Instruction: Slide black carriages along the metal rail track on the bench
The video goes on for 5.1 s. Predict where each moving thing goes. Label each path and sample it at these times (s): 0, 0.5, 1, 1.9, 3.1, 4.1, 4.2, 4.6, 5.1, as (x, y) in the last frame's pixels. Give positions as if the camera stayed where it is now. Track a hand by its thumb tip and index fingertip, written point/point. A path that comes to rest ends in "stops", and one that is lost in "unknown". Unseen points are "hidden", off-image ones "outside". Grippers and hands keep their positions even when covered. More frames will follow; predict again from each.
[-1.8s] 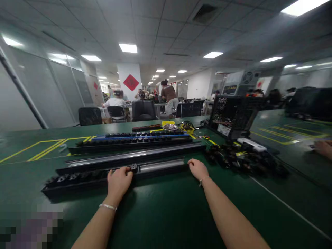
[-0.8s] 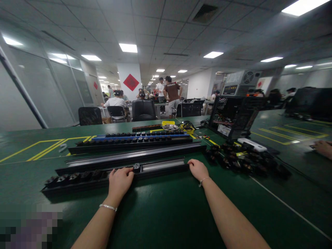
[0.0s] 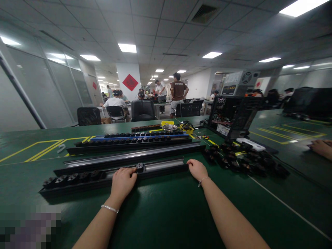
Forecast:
black socket-like carriage: (140, 167) (142, 167) (145, 166) (148, 166) (150, 166) (153, 165) (153, 165) (155, 165) (157, 164)
left hand: (134, 173)/(137, 170) (137, 174)/(139, 169) (139, 175)/(141, 169) (142, 177)/(144, 168) (144, 178)/(146, 168) (146, 179)/(149, 166) stops
right hand: (191, 164)/(186, 165) (191, 164)/(186, 165) (191, 164)/(186, 165) (184, 162)/(178, 161) (159, 177)/(151, 170) (161, 175)/(155, 169) (161, 175)/(155, 170) (163, 174)/(157, 170) (164, 173)/(160, 169)

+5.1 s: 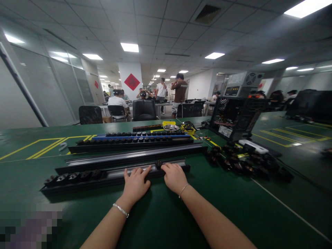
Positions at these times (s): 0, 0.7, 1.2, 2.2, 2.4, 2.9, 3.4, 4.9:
black socket-like carriage: (159, 165) (164, 164) (167, 164) (171, 164) (172, 164) (174, 163) (176, 163) (180, 162)
right hand: (166, 174)/(161, 170) (171, 172)/(166, 169) (174, 170)/(170, 168) (169, 165)/(170, 160) (169, 165)/(171, 161) (172, 165)/(172, 162) (173, 164)/(174, 161) (178, 163)/(178, 162)

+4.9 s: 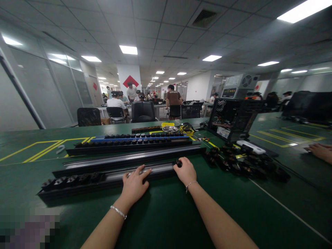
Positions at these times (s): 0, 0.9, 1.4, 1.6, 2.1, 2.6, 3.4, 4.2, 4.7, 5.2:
black socket-like carriage: (179, 163) (183, 163) (185, 162) (185, 162) (187, 162) (188, 162) (205, 162) hidden hidden hidden
left hand: (144, 181)/(151, 170) (144, 181)/(150, 170) (144, 182)/(150, 170) (144, 181)/(151, 170) (144, 182)/(150, 170) (144, 182)/(150, 170) (144, 182)/(150, 170) (144, 181)/(150, 170) (144, 176)/(146, 169) (108, 171)/(103, 167)
right hand: (177, 165)/(177, 163) (181, 164)/(182, 163) (182, 163)/(184, 162) (182, 163)/(184, 162) (183, 163)/(185, 162) (185, 163)/(187, 162) (201, 163)/(203, 163) (215, 166)/(214, 164) (187, 162)/(187, 165) (176, 168)/(177, 171)

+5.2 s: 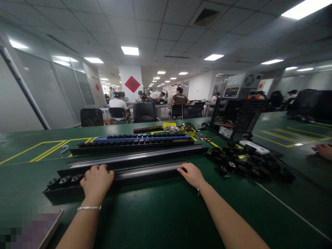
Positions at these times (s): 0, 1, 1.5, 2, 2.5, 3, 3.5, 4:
black socket-like carriage: (105, 176) (104, 175) (105, 175) (107, 175) (109, 174) (111, 173) (112, 173) (116, 172)
left hand: (110, 170)/(106, 167) (104, 175)/(100, 173) (106, 174)/(103, 172) (109, 174)/(102, 173) (111, 173)/(104, 172) (113, 172)/(106, 170) (113, 173)/(107, 170) (118, 172)/(112, 170)
right hand: (178, 169)/(179, 171) (178, 169)/(180, 172) (178, 169)/(180, 172) (178, 169)/(180, 173) (188, 162)/(187, 168) stops

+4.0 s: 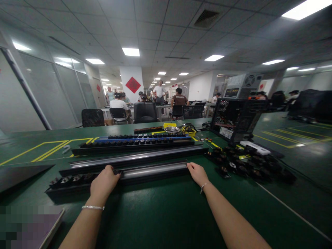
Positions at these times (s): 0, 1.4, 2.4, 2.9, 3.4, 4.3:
black socket-like carriage: (117, 172) (121, 173) (122, 172) stops
left hand: (119, 172)/(113, 170) (124, 173)/(117, 176) (125, 173)/(119, 175) (126, 173)/(120, 175) stops
right hand: (188, 164)/(188, 171) (188, 163)/(188, 171) (188, 163)/(188, 171) (188, 164)/(187, 171) (189, 164)/(190, 171) (196, 163)/(193, 166)

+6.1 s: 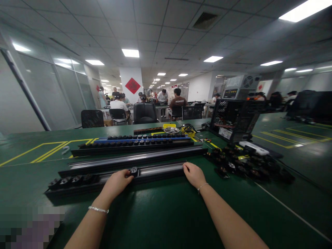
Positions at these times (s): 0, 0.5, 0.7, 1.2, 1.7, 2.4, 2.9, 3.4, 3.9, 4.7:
black socket-like carriage: (134, 171) (136, 170) (136, 170) (139, 170) (142, 170) (146, 169) (147, 169) (149, 169) (150, 168) (152, 167)
left hand: (132, 176)/(131, 176) (133, 177)/(133, 174) (133, 177)/(133, 174) (135, 178)/(136, 173) (136, 180)/(137, 172) (140, 182)/(140, 173) (140, 186)/(142, 173) stops
right hand: (185, 166)/(182, 169) (185, 166)/(182, 169) (185, 166)/(182, 169) (185, 166)/(182, 168) (184, 166)/(180, 164) (149, 171)/(151, 163) (145, 171)/(147, 167) (146, 171)/(148, 166) (149, 170)/(149, 166) (151, 170)/(151, 166)

